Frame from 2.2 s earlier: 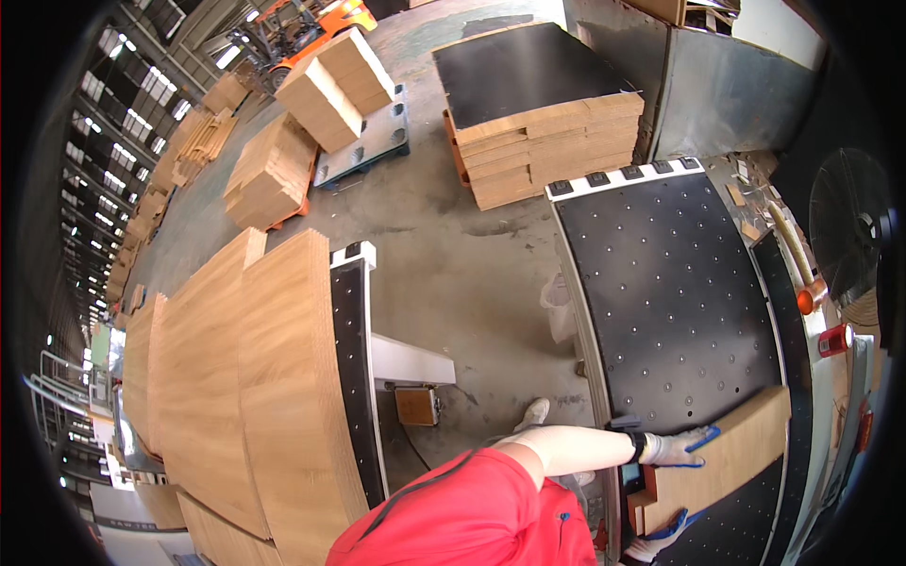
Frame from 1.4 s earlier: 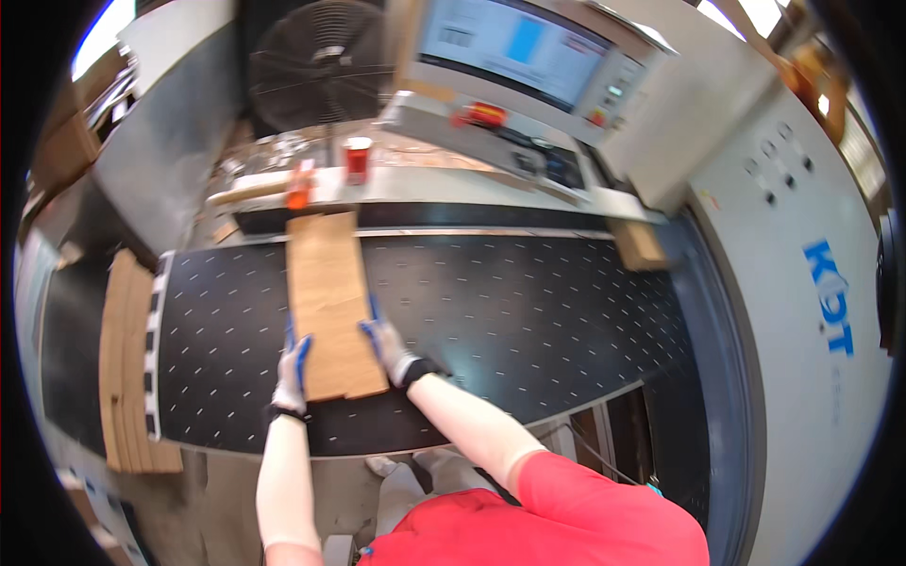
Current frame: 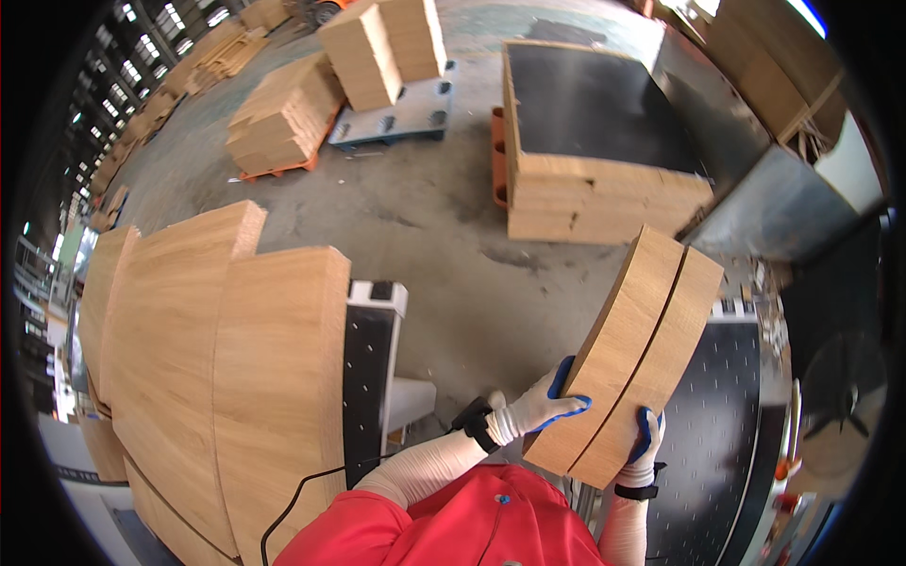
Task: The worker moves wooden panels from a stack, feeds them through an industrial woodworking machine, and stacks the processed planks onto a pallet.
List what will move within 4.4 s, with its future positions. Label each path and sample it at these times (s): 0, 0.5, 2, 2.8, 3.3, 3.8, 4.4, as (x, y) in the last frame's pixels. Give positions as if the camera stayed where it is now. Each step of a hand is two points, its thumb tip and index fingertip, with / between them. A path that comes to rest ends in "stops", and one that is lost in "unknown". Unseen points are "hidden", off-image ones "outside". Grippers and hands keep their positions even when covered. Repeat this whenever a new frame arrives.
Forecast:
small bundle of wooden planks: (634, 361) (461, 138) (222, 108) (205, 117) (221, 107) (216, 126) (229, 130)
left hand: (582, 405)/(579, 358) (441, 198)/(422, 181) (233, 126)/(231, 133) (205, 139)/(208, 141) (216, 123)/(220, 124) (215, 135)/(220, 139) (227, 134)/(235, 136)
right hand: (647, 414)/(643, 387) (516, 166)/(511, 159) (242, 105)/(241, 111) (213, 119)/(215, 122) (225, 114)/(229, 117) (214, 140)/(219, 143) (225, 146)/(232, 149)

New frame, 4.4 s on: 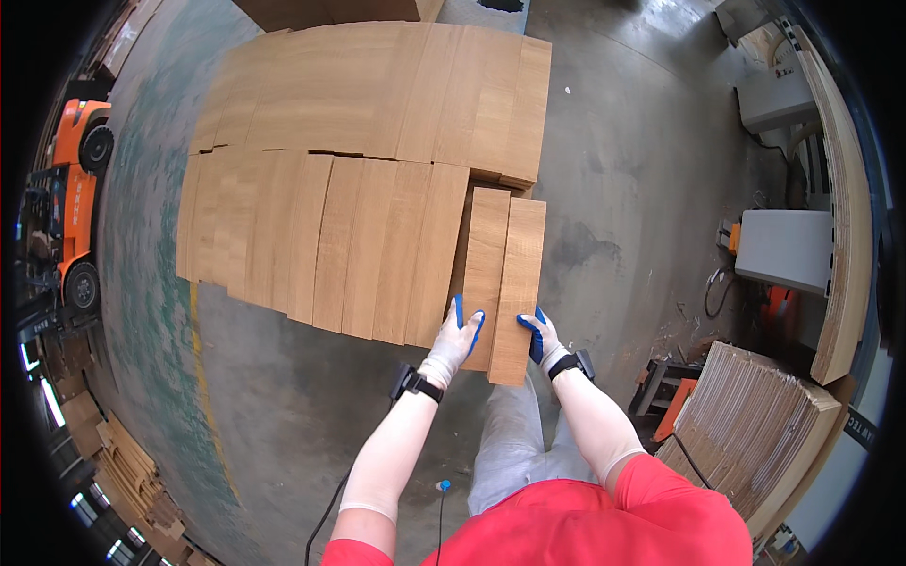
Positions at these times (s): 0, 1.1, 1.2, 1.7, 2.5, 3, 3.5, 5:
small bundle of wooden planks: (503, 283) (490, 244) (490, 244) (490, 244) hidden hidden hidden hidden
left hand: (478, 318)/(458, 304) (430, 421)/(401, 409) (466, 401)/(434, 398) (574, 136)/(575, 150) outside outside outside unknown
right hand: (521, 316)/(516, 299) (527, 299)/(519, 280) (589, 252)/(584, 242) (733, 160)/(730, 167) (731, 46)/(730, 57) unknown

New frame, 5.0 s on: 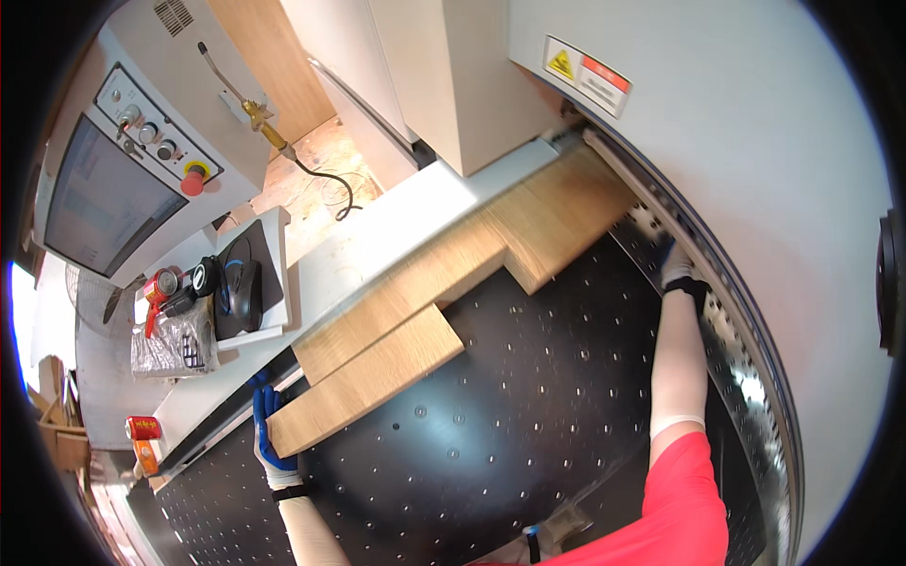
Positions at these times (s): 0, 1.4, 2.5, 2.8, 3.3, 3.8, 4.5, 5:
large bundle of wooden planks: (425, 304) (339, 408) (272, 522) (273, 517) (297, 550) outside (295, 560) (251, 507)
left hand: (261, 419)/(264, 388) (234, 509)/(228, 481) (243, 550)/(238, 533) (259, 529)/(261, 515) (281, 563)/(281, 551) outside outside/(282, 554) (241, 531)/(243, 504)
right hand: (683, 223)/(692, 218) (565, 284)/(544, 265) (367, 516)/(374, 484) (316, 502)/(316, 473) (330, 531)/(330, 509) outside/(335, 562) (322, 560)/(307, 549) (265, 519)/(261, 507)

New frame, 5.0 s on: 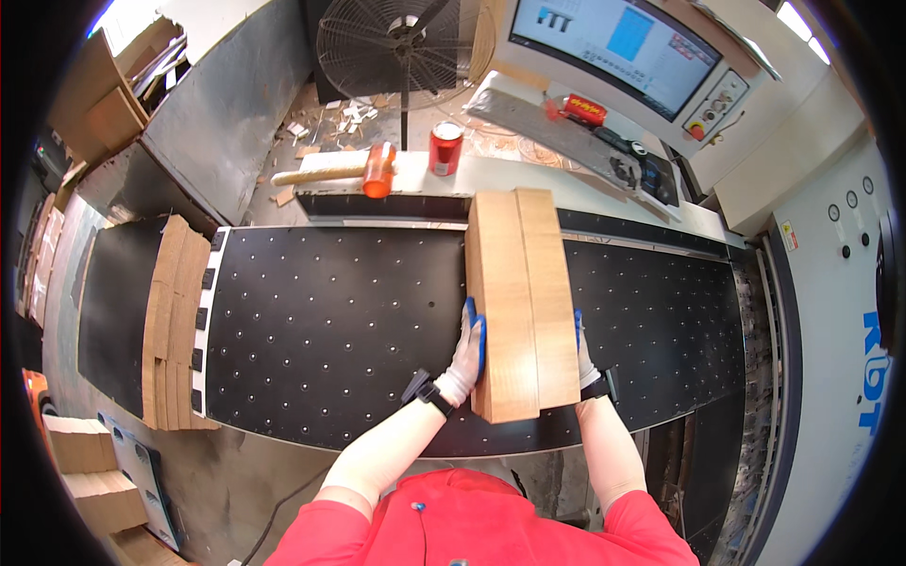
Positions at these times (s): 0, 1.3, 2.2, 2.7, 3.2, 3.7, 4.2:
large bundle of wooden planks: (521, 301) (409, 338) (414, 324) stops
orange-handled scraper: hidden hidden (631, 481) (521, 467) (540, 478) (647, 480) (747, 399)
left hand: (479, 320)/(472, 300) (404, 371)/(391, 316) (436, 375)/(423, 321) (441, 382)/(433, 330) (413, 386)/(424, 336) (486, 390)/(475, 347) (585, 298)/(583, 271)
right hand: (573, 311)/(536, 307) (542, 423)/(548, 420) (635, 507)/(641, 482) (546, 488)/(553, 468) (535, 498)/(541, 491) (643, 498)/(639, 495) (741, 400)/(742, 409)

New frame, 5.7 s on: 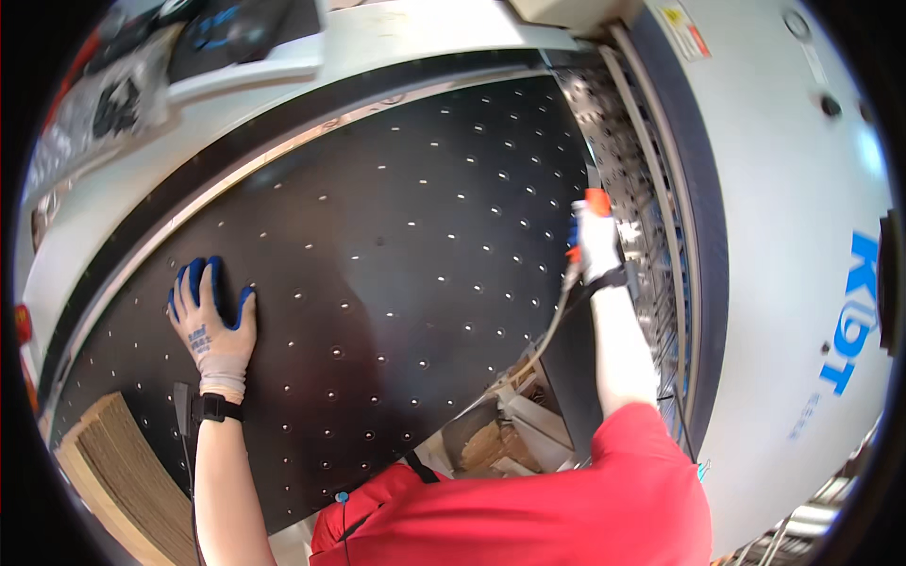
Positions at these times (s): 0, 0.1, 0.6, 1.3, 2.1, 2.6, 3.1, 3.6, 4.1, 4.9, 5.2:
large bundle of wooden planks: (125, 481) (125, 481) (125, 481) (125, 481) (125, 481) (125, 481) (125, 481) (143, 486) (175, 550) outside hidden
orange-handled scraper: (596, 201) (464, 296) (579, 476) outside hidden hidden hidden hidden hidden hidden hidden
orange air blow gun with hose: (578, 241) (496, 336) (555, 491) outside (465, 415) (433, 418) (397, 420) (397, 420) (397, 420) hidden hidden
left hand: (238, 298)/(208, 263) (239, 288)/(209, 257) (234, 265)/(207, 238) (296, 399)/(265, 366) (313, 510)/(290, 501) (265, 550)/(258, 539) (173, 550)/(162, 533) (135, 462)/(145, 442) (170, 532)/(166, 500) (180, 562)/(172, 535) (157, 565)/(144, 540)
right hand: (581, 211)/(580, 220) (474, 340)/(477, 336) (561, 465)/(556, 472) outside (463, 411)/(469, 402) (403, 366)/(404, 357) (337, 481)/(338, 475) (181, 439)/(166, 427) (206, 516)/(190, 496) unknown

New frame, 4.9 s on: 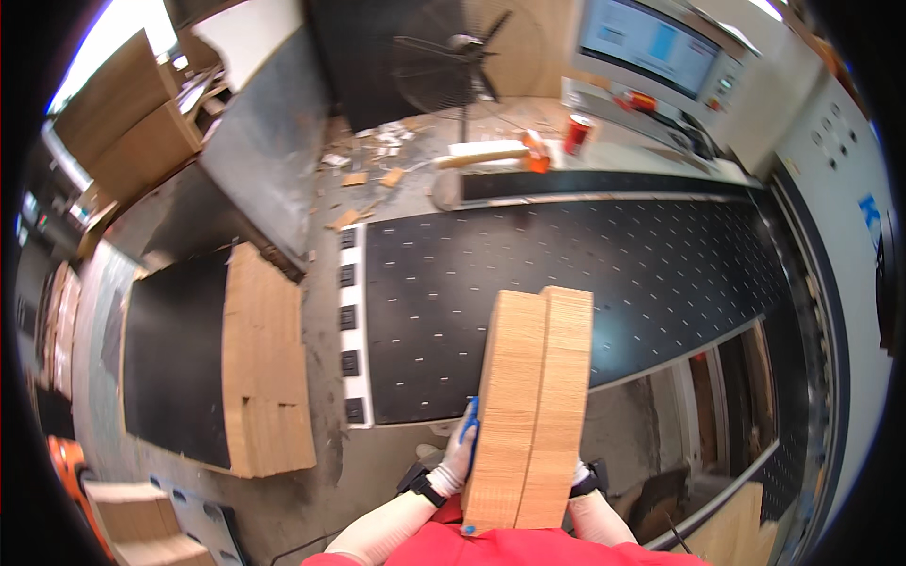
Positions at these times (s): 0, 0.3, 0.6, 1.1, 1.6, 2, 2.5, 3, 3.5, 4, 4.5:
large bundle of wooden planks: (529, 408) (430, 410) (254, 435) (170, 515) outside hidden hidden hidden hidden hidden hidden
left hand: (472, 425)/(473, 402) (410, 417)/(408, 391) (284, 436)/(283, 414) (207, 528)/(208, 521) outside outside unknown

